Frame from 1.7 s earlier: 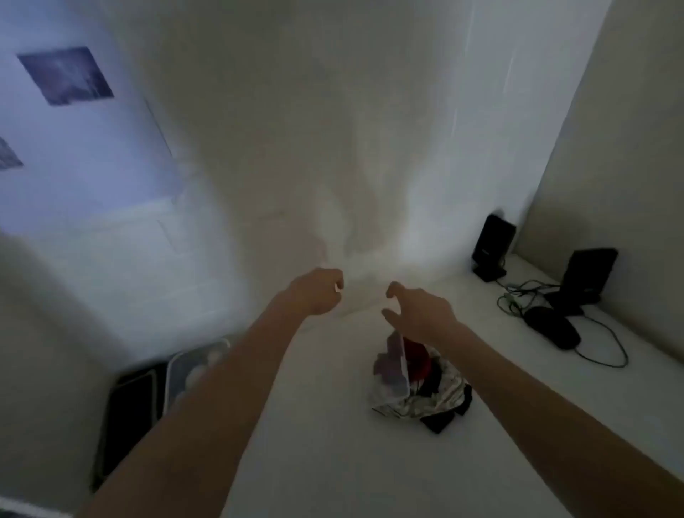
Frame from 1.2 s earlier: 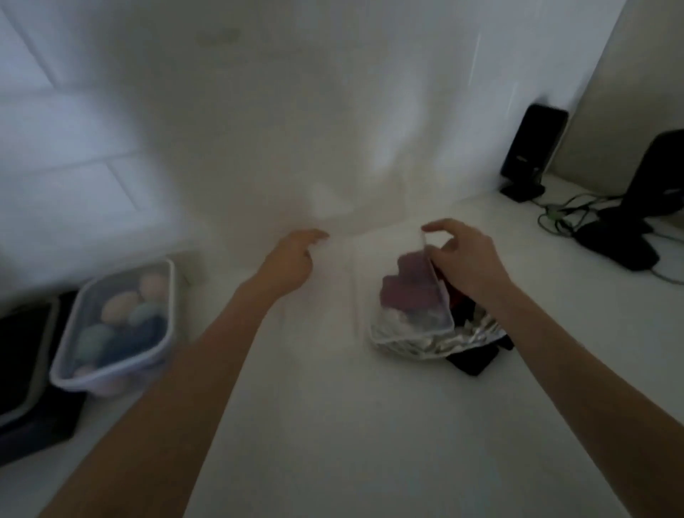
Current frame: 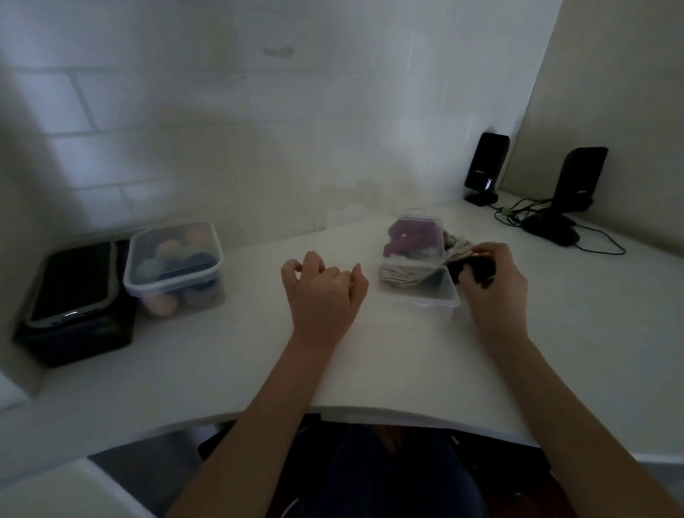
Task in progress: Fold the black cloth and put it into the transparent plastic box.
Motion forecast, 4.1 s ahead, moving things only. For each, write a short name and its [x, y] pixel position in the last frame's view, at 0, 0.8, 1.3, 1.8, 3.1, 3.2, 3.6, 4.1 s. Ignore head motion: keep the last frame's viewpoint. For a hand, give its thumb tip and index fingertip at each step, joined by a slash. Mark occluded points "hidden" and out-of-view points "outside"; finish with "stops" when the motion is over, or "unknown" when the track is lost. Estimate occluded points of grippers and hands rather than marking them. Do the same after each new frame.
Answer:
black cloth: [474, 269] [409, 221] [379, 206] [381, 216] [376, 222] [384, 224] [385, 234] [380, 234]
left hand: [348, 262]/[336, 294] [391, 244]/[368, 232] [371, 224]/[379, 221] [374, 217]/[373, 216] [374, 231]/[384, 220] [378, 231]/[391, 223] [375, 239]/[394, 235] [372, 218]/[374, 225]
right hand: [464, 267]/[469, 251] [418, 168]/[409, 177] [373, 224]/[372, 207] [383, 201]/[383, 228] [382, 207]/[381, 212] [388, 204]/[381, 207] [385, 210]/[395, 205] [390, 208]/[394, 207]

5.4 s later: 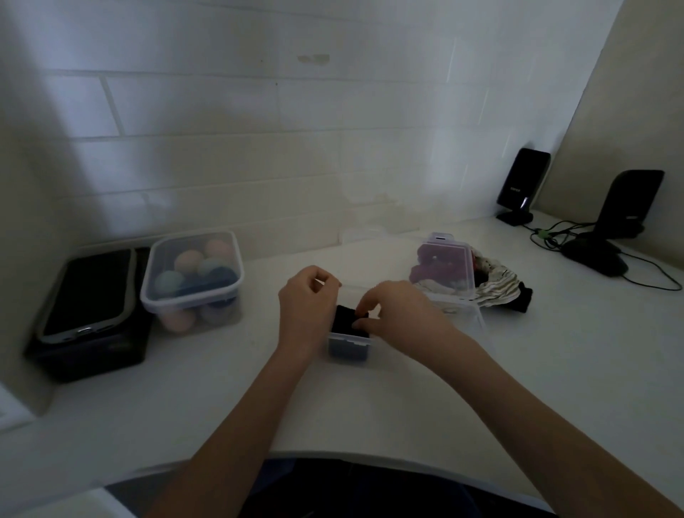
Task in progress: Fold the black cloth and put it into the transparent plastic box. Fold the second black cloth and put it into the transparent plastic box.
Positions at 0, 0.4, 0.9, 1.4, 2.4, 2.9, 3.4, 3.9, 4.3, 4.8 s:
black cloth: [520, 299] [520, 299] [520, 299] [520, 299] [500, 299] [509, 265] [432, 229] [393, 239] [395, 231] [387, 217]
black cloth: hidden hidden hidden hidden hidden [501, 301] [470, 299] stops
left hand: [329, 280]/[335, 287] [331, 279]/[337, 288] [331, 279]/[335, 288] [330, 280]/[340, 289] [335, 283]/[342, 303] [341, 280]/[346, 302] [440, 239]/[442, 223] [397, 234]/[404, 223] [394, 234]/[402, 230] [382, 233]/[366, 231]
right hand: [354, 318]/[352, 309] [342, 330]/[337, 322] [337, 330]/[345, 325] [412, 262]/[402, 260] [496, 261]/[493, 293] [513, 201]/[510, 230] [444, 185]/[432, 172] [408, 198]/[412, 194] [392, 209]/[398, 186] [385, 214]/[387, 205]

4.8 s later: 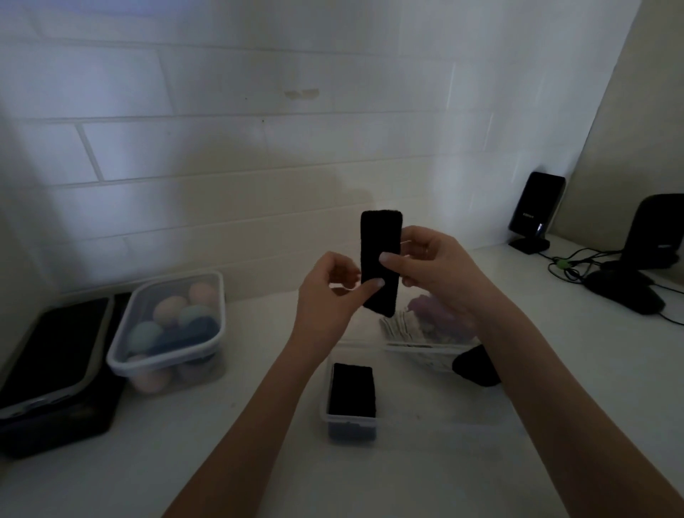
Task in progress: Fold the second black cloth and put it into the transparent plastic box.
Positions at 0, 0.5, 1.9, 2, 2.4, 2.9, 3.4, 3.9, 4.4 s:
black cloth: [381, 262] [349, 278] [376, 279] [381, 283] [382, 288] [393, 317] [396, 397] [385, 415] [385, 415]
left hand: [377, 278]/[358, 278] [349, 258]/[366, 265] [362, 281]/[382, 278] [360, 267]/[377, 271] [368, 269]/[378, 273] [385, 296]/[381, 304] [360, 357]/[368, 356] [368, 391]/[374, 377] [371, 384]/[384, 383]
right hand: [379, 258]/[380, 248] [362, 296]/[355, 278] [379, 255]/[373, 250] [380, 257]/[375, 253] [377, 253]/[377, 257] [396, 272]/[404, 271] [391, 366]/[398, 364] [392, 390]/[393, 381] [389, 402]/[388, 388]

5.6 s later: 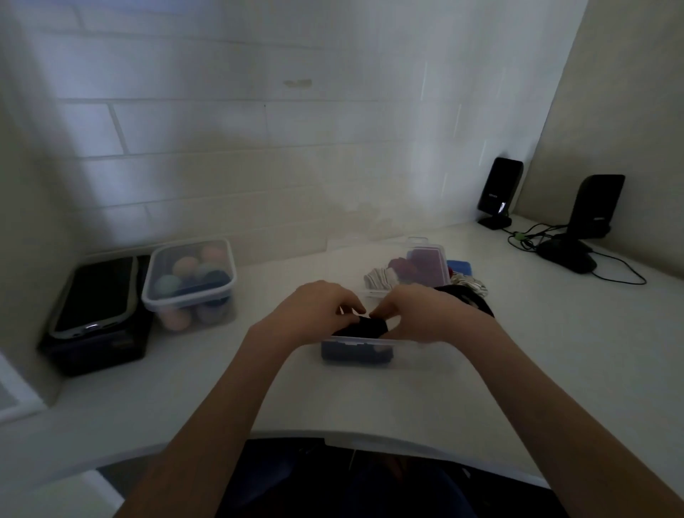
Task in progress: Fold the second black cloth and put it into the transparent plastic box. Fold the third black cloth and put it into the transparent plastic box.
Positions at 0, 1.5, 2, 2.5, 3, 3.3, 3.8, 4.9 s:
black cloth: [467, 298] [491, 283] [454, 265] [448, 264] [470, 273] [470, 281] [456, 281] [399, 328]
left hand: [356, 315]/[365, 311] [490, 283]/[483, 281] [460, 246]/[474, 253] [458, 263]/[471, 260] [466, 285]/[497, 278] [466, 299]/[499, 285] [459, 296]/[459, 289] [378, 318]/[395, 308]
right hand: [375, 332]/[366, 324] [509, 229]/[501, 214] [472, 300]/[464, 262] [453, 292]/[457, 281] [480, 254]/[476, 276] [474, 263]/[486, 259] [466, 256]/[469, 256] [414, 316]/[407, 308]

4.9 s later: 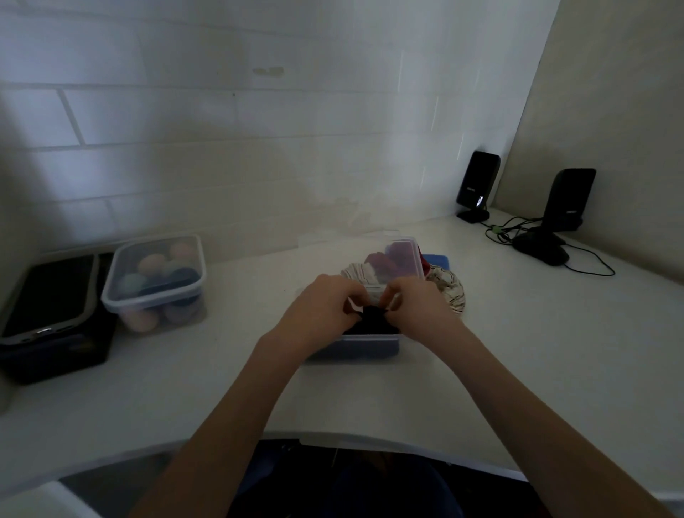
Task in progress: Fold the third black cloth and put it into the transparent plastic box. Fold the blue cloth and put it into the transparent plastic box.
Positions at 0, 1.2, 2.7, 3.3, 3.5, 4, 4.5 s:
blue cloth: [435, 262] [435, 262] [433, 262] [419, 224] [413, 205] [379, 219] [371, 242]
left hand: [353, 314]/[370, 303] [351, 308]/[364, 310] [296, 269]/[293, 268] [293, 266]/[289, 254] [316, 240]/[302, 214] [382, 222]/[384, 224] [367, 230]/[382, 227]
right hand: [390, 311]/[382, 303] [369, 350]/[364, 320] [429, 267]/[423, 258] [439, 221]/[429, 200] [432, 196]/[421, 175] [401, 176]/[406, 145] [389, 238]/[377, 217]

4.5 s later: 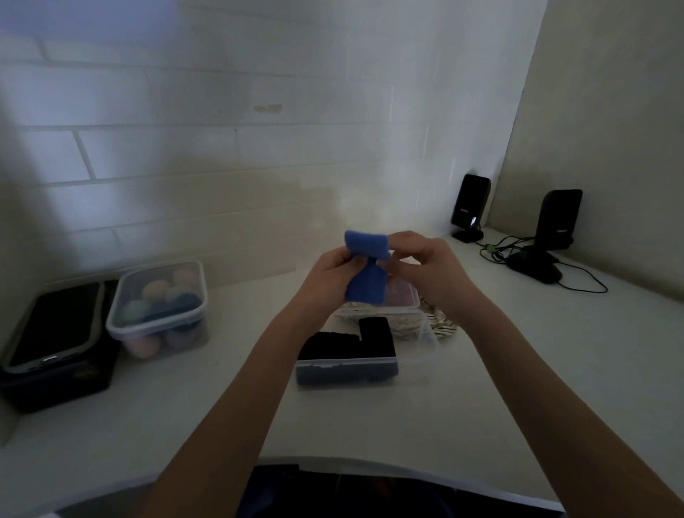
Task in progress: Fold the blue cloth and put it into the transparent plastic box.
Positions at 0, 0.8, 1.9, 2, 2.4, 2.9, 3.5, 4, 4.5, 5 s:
blue cloth: [367, 266] [371, 276] [395, 286] [397, 289] [416, 302] [404, 347] [408, 350] [409, 356] [412, 347] [412, 347]
left hand: [362, 255]/[376, 251] [379, 294]/[378, 250] [385, 281]/[384, 266] [384, 281]/[389, 266] [372, 317]/[371, 305] [377, 349]/[383, 346] [379, 352]/[380, 347] [386, 349]/[396, 347] [358, 314]/[374, 312] [313, 296]/[315, 277]
right hand: [383, 262]/[372, 242] [396, 274]/[375, 273] [400, 281]/[393, 258] [402, 271]/[394, 261] [420, 282]/[426, 277] [407, 326]/[396, 328] [414, 334]/[406, 329] [394, 344]/[390, 341] [404, 318]/[401, 322] [406, 317]/[396, 308]

